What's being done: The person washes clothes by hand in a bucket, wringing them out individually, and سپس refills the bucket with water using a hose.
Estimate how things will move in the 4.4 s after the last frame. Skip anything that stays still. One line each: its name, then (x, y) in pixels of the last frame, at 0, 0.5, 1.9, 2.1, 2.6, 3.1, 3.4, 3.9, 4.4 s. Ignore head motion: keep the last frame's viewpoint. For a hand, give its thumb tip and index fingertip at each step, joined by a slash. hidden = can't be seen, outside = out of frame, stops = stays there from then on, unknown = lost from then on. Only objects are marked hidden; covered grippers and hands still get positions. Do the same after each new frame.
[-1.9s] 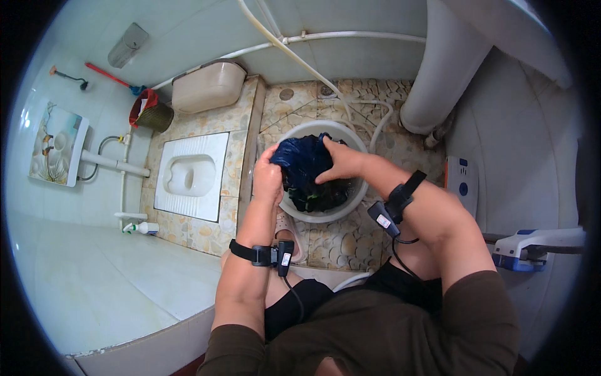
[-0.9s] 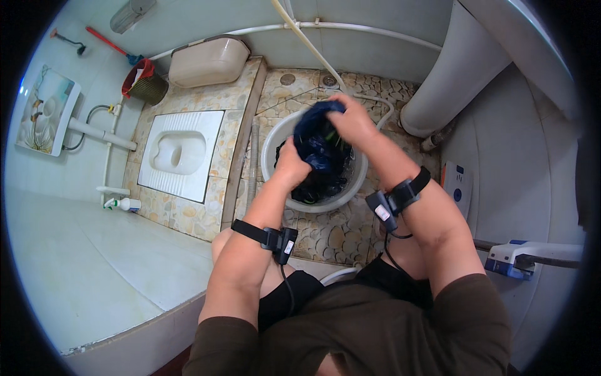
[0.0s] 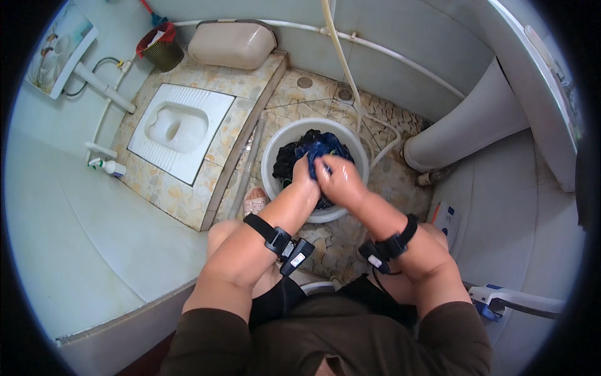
navy garment with green trim: (324, 155) (325, 153) (332, 180) (328, 168) (335, 181) (327, 169) (333, 168) (341, 168) (330, 173)
left hand: (309, 150)/(319, 149) (304, 140)/(335, 155) (318, 149)/(322, 147) (346, 137)/(342, 132) (315, 160)/(328, 171) (309, 148)/(307, 145) (301, 131)/(313, 137) (328, 157)/(333, 151) (316, 167)/(300, 162)
right hand: (322, 157)/(324, 161) (311, 165)/(315, 169) (332, 159)/(330, 162) (358, 128)/(348, 140) (338, 166)/(337, 165) (336, 178)/(353, 152) (348, 151)/(341, 130) (340, 147)/(344, 142) (343, 157)/(347, 149)

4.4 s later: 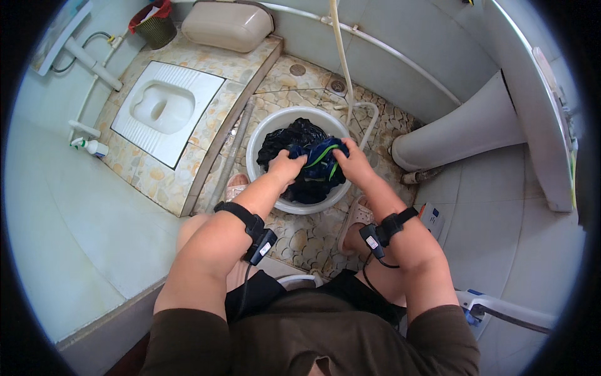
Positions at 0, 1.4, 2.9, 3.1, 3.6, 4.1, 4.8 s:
navy garment with green trim: (319, 165) (313, 163) (321, 124) (333, 129) (322, 143) (318, 133) (314, 138)
left hand: (306, 159)/(290, 152) (305, 190)/(292, 149) (295, 123)/(297, 118) (298, 150)/(288, 127) (299, 125)/(324, 133) (297, 118)/(316, 121) (294, 121)/(307, 123)
right hand: (334, 151)/(339, 142) (325, 142)/(320, 133) (344, 119)/(346, 109) (360, 118)/(359, 110) (336, 132)/(323, 131) (338, 127)/(325, 126) (343, 130)/(335, 130)

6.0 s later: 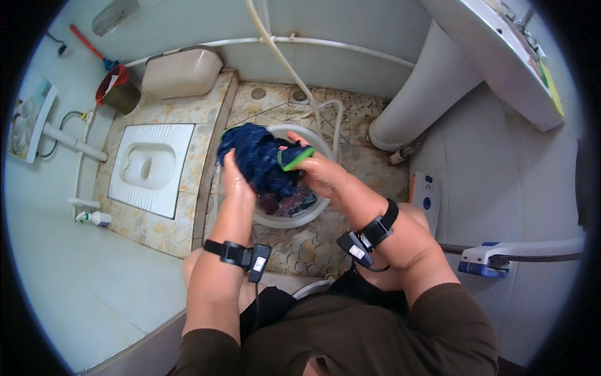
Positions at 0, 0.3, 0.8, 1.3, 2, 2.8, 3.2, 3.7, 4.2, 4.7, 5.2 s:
navy garment with green trim: (262, 158) (278, 153) (287, 168) (292, 162) (208, 154) (159, 215) (178, 231) stops
purple garment: (280, 204) (280, 204) (280, 204) (280, 204) (280, 204) (280, 204) (280, 204) (280, 204) (283, 199) (248, 147) (291, 189)
left hand: (233, 147)/(248, 142) (261, 147)/(268, 141) (280, 156)/(278, 142) (280, 146)/(264, 141) (195, 142)/(196, 145) (137, 207)/(140, 214) (140, 193)/(135, 202) (223, 163)/(212, 169) (221, 157)/(219, 159) (268, 155)/(262, 125) (277, 183)/(270, 159)
right hand: (287, 160)/(287, 135) (289, 137)/(298, 121) (295, 140)/(278, 148) (299, 133)/(284, 142) (330, 135)/(325, 134) (331, 141)/(322, 143) (329, 141)/(323, 142) (293, 188)/(293, 185) (287, 192)/(293, 189) (272, 113)/(271, 112) (312, 143)/(306, 151)

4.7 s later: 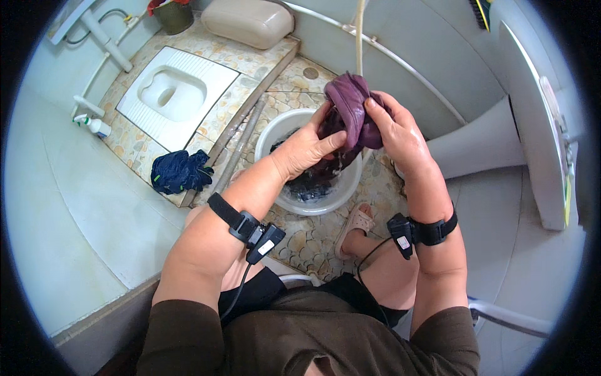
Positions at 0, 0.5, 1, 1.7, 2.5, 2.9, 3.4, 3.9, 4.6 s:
purple garment: (347, 120) (344, 178) (341, 166) (371, 162) (339, 187) (393, 113) (320, 165) (307, 184) (302, 174)
left hand: (349, 136)/(337, 105) (318, 165)/(318, 139) (332, 153)/(329, 152) (331, 172)/(336, 152) (358, 146)/(358, 146) (324, 158)/(315, 116) (305, 194)/(309, 158) (296, 196)/(296, 188) (302, 186)/(303, 176)
right hand: (368, 101)/(360, 99) (369, 144)/(359, 148) (373, 148)/(387, 121) (407, 138)/(395, 125) (345, 154)/(355, 132) (454, 74)/(439, 62) (338, 176)/(339, 161) (318, 188)/(321, 182) (323, 174)/(321, 172)

